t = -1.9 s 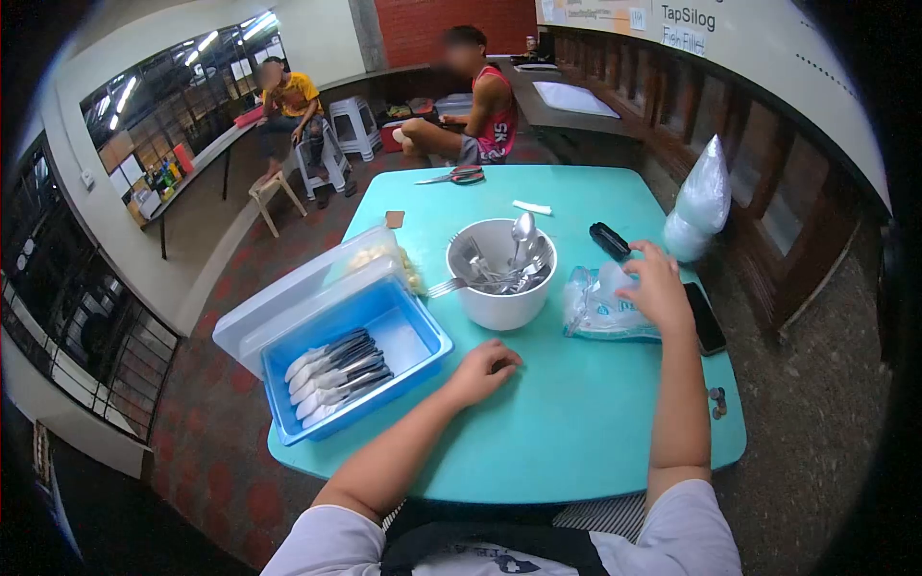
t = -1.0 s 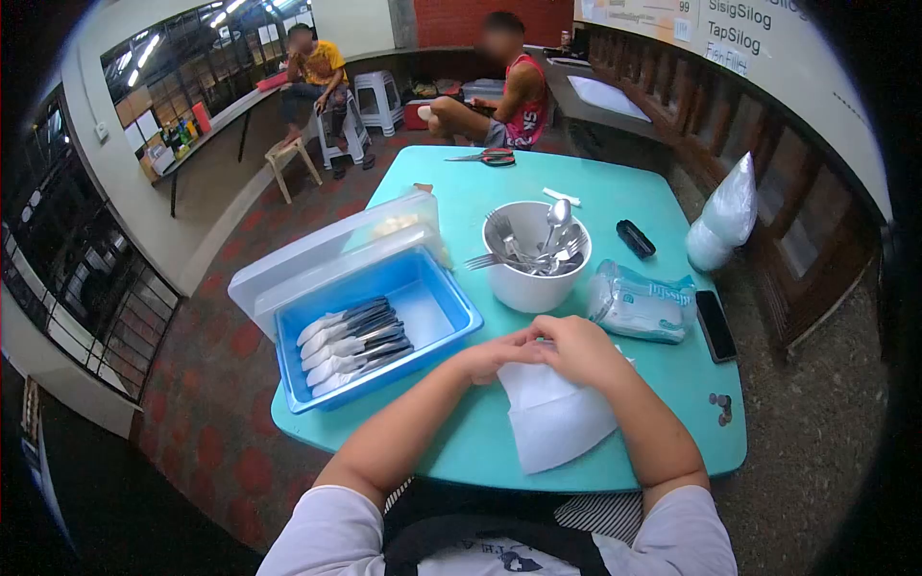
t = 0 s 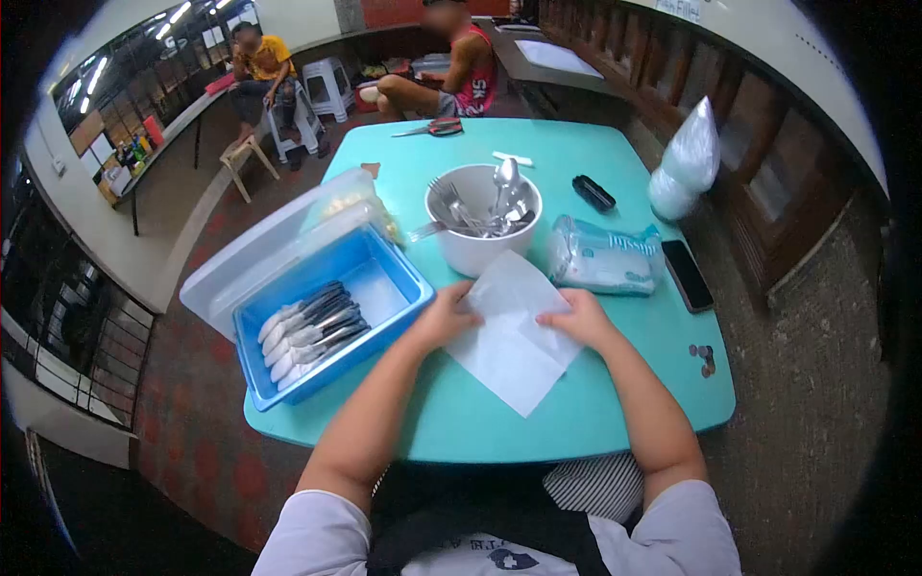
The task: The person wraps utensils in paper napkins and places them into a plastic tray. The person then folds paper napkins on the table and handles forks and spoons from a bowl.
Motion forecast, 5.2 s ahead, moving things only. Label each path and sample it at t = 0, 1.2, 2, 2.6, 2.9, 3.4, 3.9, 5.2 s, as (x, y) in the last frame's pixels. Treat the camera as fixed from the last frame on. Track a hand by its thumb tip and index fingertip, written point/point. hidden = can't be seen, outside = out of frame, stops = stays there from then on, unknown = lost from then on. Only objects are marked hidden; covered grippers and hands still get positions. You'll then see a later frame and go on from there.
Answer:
white paper napkin: (513, 331) (522, 354) stops
left hand: (484, 326)/(478, 289) (463, 338)/(472, 332) (478, 361)/(494, 330) (476, 365)/(492, 333) (467, 367)/(471, 340) (459, 350)/(465, 333) (453, 345)/(459, 334) (472, 336)/(480, 309)
right hand: (540, 321)/(545, 311) (569, 323)/(554, 323) (568, 324)/(557, 326) (556, 350)/(565, 314) (555, 353)/(566, 315) (556, 361)/(567, 317) (555, 363)/(566, 316) (540, 366)/(564, 317)

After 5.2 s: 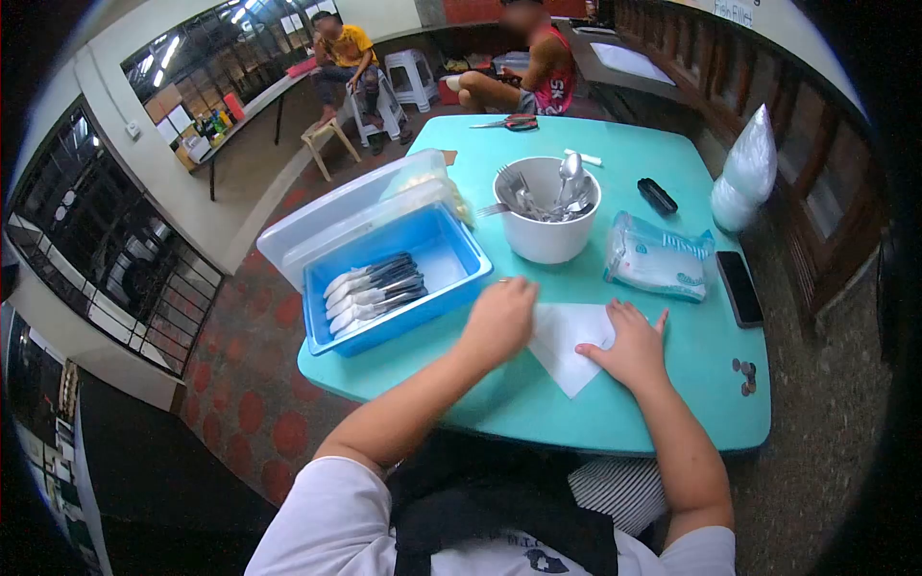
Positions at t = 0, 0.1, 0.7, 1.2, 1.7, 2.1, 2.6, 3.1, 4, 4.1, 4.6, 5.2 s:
white paper napkin: (566, 340) (582, 350) (572, 342) (578, 333) (573, 340) (573, 355) stops
metal fork: hidden hidden hidden hidden hidden hidden hidden hidden (549, 83) (573, 109) (622, 77) (569, 338)
metal spoon: (568, 181) (568, 181) (568, 181) (568, 181) (568, 181) (568, 181) (568, 181) (568, 181) (568, 181) (568, 181) (569, 115) (629, 325)
left hand: (521, 312)/(532, 288) (574, 328)/(587, 298) (555, 350)/(541, 305) (535, 345)/(512, 301) (537, 346)/(511, 299) (601, 326)/(604, 325) (591, 346)/(612, 329) (575, 327)/(590, 296) (590, 345)/(600, 341) (590, 344)/(599, 342) (597, 337)/(603, 340) (591, 306)/(606, 323)
right hand: (582, 352)/(612, 309) (587, 349)/(612, 309) (584, 350)/(616, 308) (541, 343)/(558, 307) (613, 332)/(636, 303) (610, 337)/(634, 298) (627, 330)/(631, 320) (598, 251)/(603, 253) (547, 115)/(549, 124) (564, 122)/(578, 132) (597, 88)/(605, 101) (574, 342)/(580, 342)

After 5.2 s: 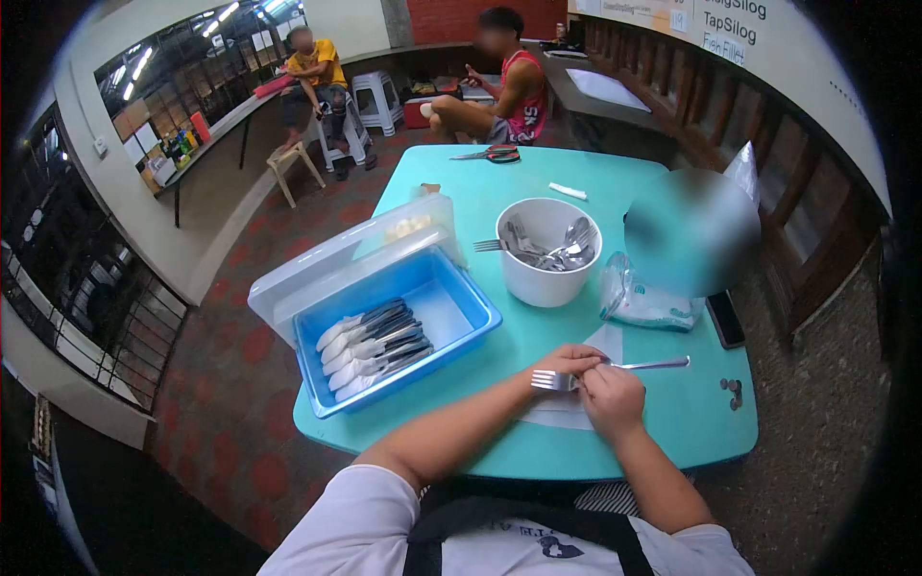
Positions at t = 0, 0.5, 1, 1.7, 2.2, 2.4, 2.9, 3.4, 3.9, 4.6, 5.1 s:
white paper napkin: (569, 402) (569, 402) (569, 402) (569, 402) (577, 395) (579, 394) (574, 393) (573, 395) (578, 393) stops
metal fork: (581, 383) (631, 363) (617, 383) (616, 392) (605, 403) stops
metal spoon: (634, 366) (622, 379) (616, 386) (616, 395) (604, 406) stops
left hand: (596, 349)/(608, 362) (596, 356)/(606, 364) (592, 341)/(603, 365) (583, 337)/(575, 331) (560, 382)/(550, 363) (559, 380)/(554, 354) (568, 373)/(573, 338) (565, 374)/(570, 338) (569, 372)/(584, 343) (581, 382)/(594, 361) (573, 386)/(558, 379)
right hand: (585, 387)/(592, 386) (643, 375)/(637, 360) (624, 390)/(622, 385) (622, 395)/(622, 405) (611, 407)/(612, 418) stops

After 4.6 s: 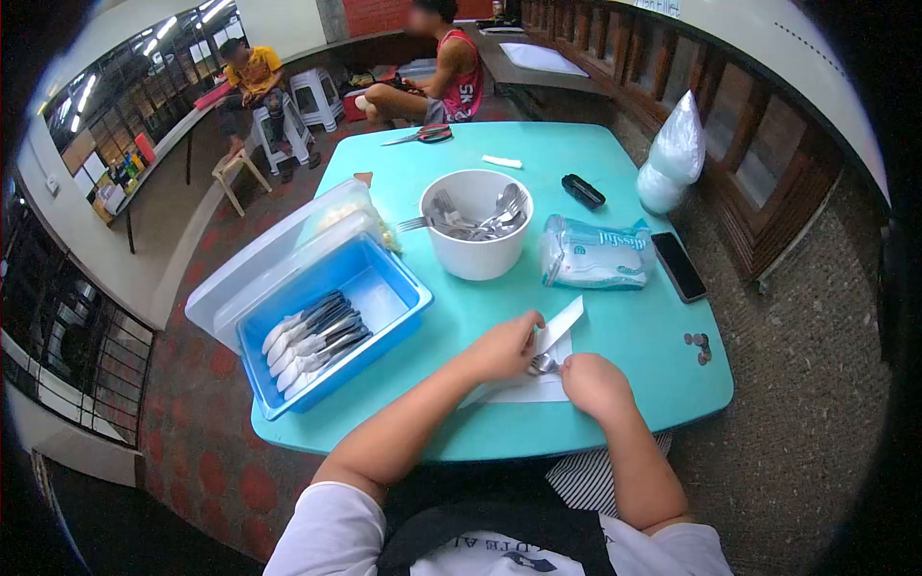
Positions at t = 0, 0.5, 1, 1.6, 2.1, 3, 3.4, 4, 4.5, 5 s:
white paper napkin: (533, 363) (531, 360) (526, 322) (467, 276) (473, 289) (503, 357) (500, 329) (507, 326) (491, 325) (506, 331)
metal fork: (558, 372) (556, 372) (546, 345) (492, 313) (496, 326) (533, 401) (547, 334) (557, 333) (550, 335) (549, 350)
metal spoon: (558, 373) (556, 374) (546, 347) (492, 314) (496, 327) (531, 402) (547, 337) (556, 334) (550, 338) (548, 352)
left hand: (528, 353)/(539, 329) (520, 357)/(504, 352) (513, 319)/(501, 315) (456, 289)/(453, 282) (461, 300)/(459, 294) (503, 353)/(501, 347) (493, 308)/(491, 303) (499, 307)/(497, 302) (493, 307)/(493, 302) (498, 316)/(494, 312)
right hand: (566, 372)/(569, 381) (564, 373)/(566, 383) (554, 351)/(551, 359) (496, 318)/(490, 327) (505, 331)/(501, 324) (556, 327)/(558, 326) outside outside (632, 223)/(597, 218) (529, 300)/(510, 283)

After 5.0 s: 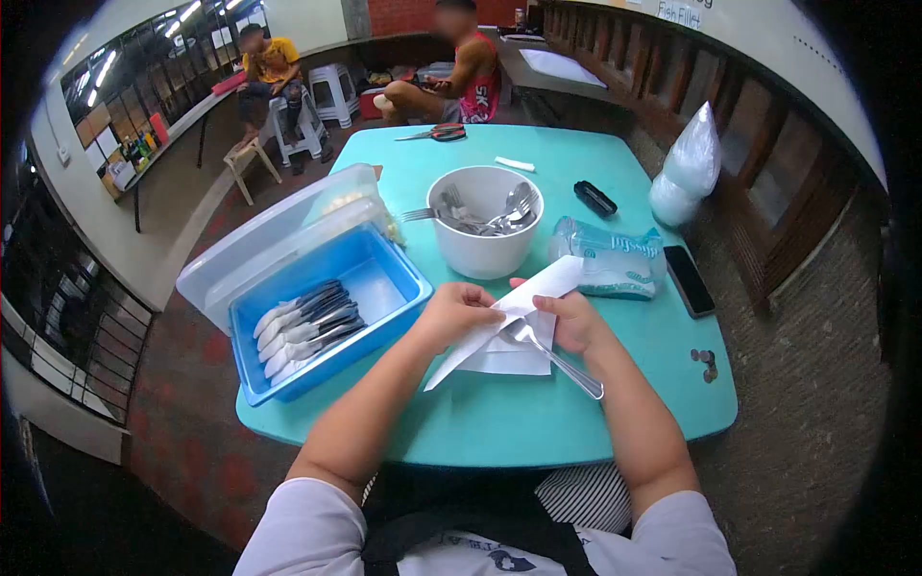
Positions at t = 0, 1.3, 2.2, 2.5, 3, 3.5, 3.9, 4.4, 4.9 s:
white paper napkin: (509, 330) (489, 333) (509, 363) (513, 364) (516, 365) (520, 389) (530, 393) (531, 386) (511, 305)
metal fork: (552, 356) (559, 368) (558, 389) (558, 398) (567, 396) (576, 399) (588, 396) (590, 385) (547, 269)
metal spoon: (550, 357) (559, 370) (558, 392) (557, 399) (565, 397) (574, 401) (588, 399) (590, 386) (549, 271)
right hand: (534, 300)/(516, 283) (540, 383)/(536, 360) (526, 345)/(531, 347) (527, 334)/(532, 347) (526, 341)/(526, 351) (528, 362)/(535, 372) (533, 369)/(538, 378) (562, 350)/(571, 363) (502, 356)/(504, 325)

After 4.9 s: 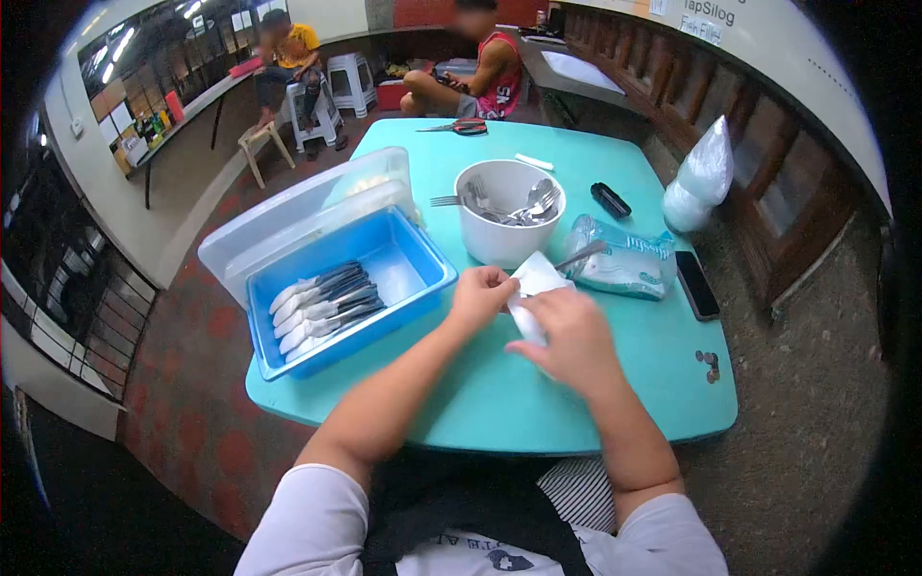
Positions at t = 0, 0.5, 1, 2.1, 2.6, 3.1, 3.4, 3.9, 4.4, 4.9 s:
white paper napkin: (533, 292) (537, 272) (523, 288) (545, 282) (545, 292) (547, 341) (551, 348) (567, 342) (531, 251) (566, 274)
metal fork: (569, 261) (559, 242) (545, 250) (574, 275) (574, 282) (584, 306) (590, 321) (599, 346) (565, 227) (598, 257)
metal spoon: (571, 262) (560, 244) (547, 251) (574, 277) (574, 284) (584, 308) (590, 323) (599, 348) (566, 229) (599, 258)
left hand: (518, 282)/(513, 291) (509, 276)/(509, 286) (504, 278)/(501, 287) (529, 293)/(521, 302) (527, 299)/(517, 306) (529, 326)/(522, 331) (541, 332)/(532, 329) (550, 329)/(545, 325) (504, 260)/(507, 267) (538, 284)/(538, 292)
right hand: (524, 340)/(528, 309) (517, 315)/(516, 305) (588, 348)/(585, 341) (538, 310)/(540, 311) (546, 307)/(551, 302) (543, 319)/(547, 304) (552, 332)/(552, 322) (568, 320)/(566, 314) (521, 336)/(517, 350) (545, 286)/(509, 278)

